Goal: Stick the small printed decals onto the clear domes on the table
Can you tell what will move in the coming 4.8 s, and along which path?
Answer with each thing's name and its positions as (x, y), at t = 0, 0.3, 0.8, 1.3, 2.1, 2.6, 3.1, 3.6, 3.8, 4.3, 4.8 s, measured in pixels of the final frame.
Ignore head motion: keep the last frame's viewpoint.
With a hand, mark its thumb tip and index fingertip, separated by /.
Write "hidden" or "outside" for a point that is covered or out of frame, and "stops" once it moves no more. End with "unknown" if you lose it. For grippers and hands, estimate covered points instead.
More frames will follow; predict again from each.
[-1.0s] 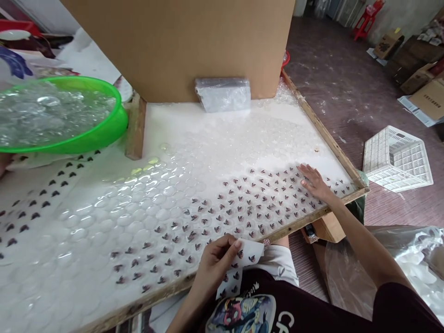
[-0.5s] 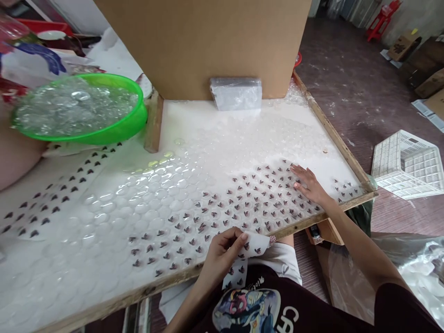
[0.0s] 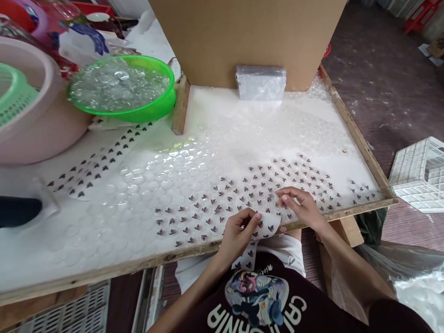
white strip of printed decals: (258, 233) (253, 234) (249, 235) (247, 237) (239, 239) (239, 234) (239, 235) stops
left hand: (261, 214)/(256, 228) (252, 211)/(249, 225) (250, 214)/(253, 212) (245, 213)/(245, 221) (238, 214)/(237, 227) (230, 217)/(226, 233) stops
right hand: (280, 197)/(274, 196) (256, 210)/(256, 205) (253, 216)/(255, 217) (253, 209)/(260, 219) (238, 208)/(244, 190) (239, 164)/(244, 150) (241, 166)/(236, 154) (245, 166)/(238, 152) (246, 164)/(239, 154) (227, 166)/(226, 168) (230, 171)/(230, 171)

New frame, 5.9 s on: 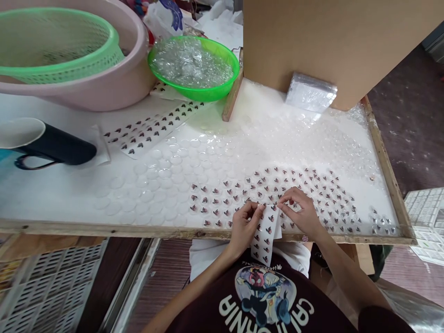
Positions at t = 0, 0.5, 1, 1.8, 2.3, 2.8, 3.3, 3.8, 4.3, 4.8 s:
white strip of printed decals: (266, 232) (265, 232) (264, 230) (264, 232) (264, 232) (264, 231) (264, 232) (263, 221) (263, 227) (262, 225)
left hand: (263, 206)/(261, 214) (261, 206)/(259, 217) (259, 206)/(253, 221) (259, 207)/(254, 222) (260, 207)/(255, 222) (261, 207)/(256, 222) (260, 208)/(255, 222) (257, 208)/(258, 211) (257, 205)/(256, 215) (258, 207)/(255, 219)
right hand: (278, 203)/(278, 206) (280, 197)/(279, 197) (266, 173)/(274, 161) (261, 165)/(256, 154) (262, 168)/(261, 156) (250, 167)/(251, 169) (247, 171)/(247, 168) (267, 211)/(272, 214) (270, 205)/(269, 205) (261, 197)/(264, 180)

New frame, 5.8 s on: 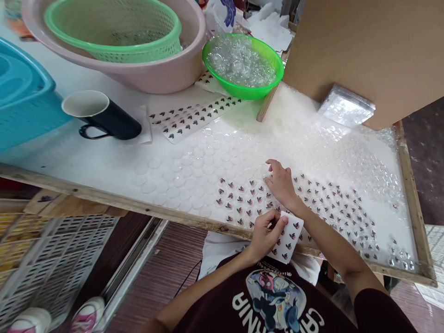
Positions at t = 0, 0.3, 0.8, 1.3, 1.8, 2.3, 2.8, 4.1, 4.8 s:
white strip of printed decals: (287, 238) (287, 238) (287, 238) (275, 233) (273, 236) (268, 239) (261, 237) (259, 238) (268, 234)
left hand: (284, 217)/(277, 229) (284, 218)/(277, 230) (284, 216)/(277, 229) (268, 210)/(263, 224) (272, 211)/(268, 219) (269, 210)/(262, 223) (260, 217)/(253, 230) (257, 217)/(252, 230) (258, 211)/(258, 215)
right hand: (269, 178)/(265, 165) (265, 167)/(265, 166) (258, 173)/(257, 173) (271, 188)/(269, 189) (283, 210)/(282, 210) (275, 204)/(278, 189) (251, 171)/(255, 159) (242, 177)/(241, 174) (267, 210)/(267, 211)

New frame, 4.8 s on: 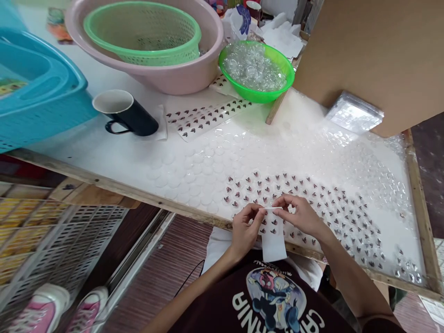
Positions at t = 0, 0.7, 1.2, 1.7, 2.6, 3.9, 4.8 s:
white strip of printed decals: (273, 233) (266, 239) (262, 237) (265, 237) (264, 239) (263, 241) (270, 243)
left hand: (264, 210)/(264, 214) (265, 209)/(259, 224) (260, 209)/(257, 222) (261, 212)/(257, 226) (262, 213)/(257, 227) (261, 211)/(259, 224) (267, 214)/(263, 222)
right hand: (273, 210)/(273, 210) (269, 208)/(269, 193) (267, 204)/(268, 189) (249, 169)/(251, 157) (238, 171)/(237, 173) (272, 221)/(274, 216) (277, 219)/(278, 212)

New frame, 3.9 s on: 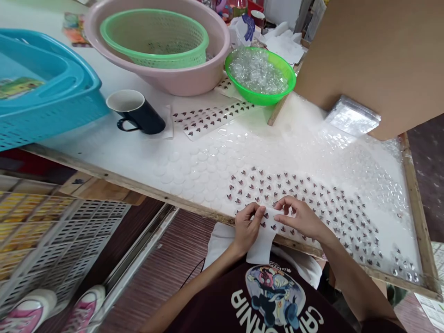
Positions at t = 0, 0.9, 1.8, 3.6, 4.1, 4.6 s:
white strip of printed decals: (265, 235) (271, 238) (269, 237) hidden hidden (330, 177)
white and purple plastic packet: (242, 31) (242, 31) (242, 31) hidden outside hidden

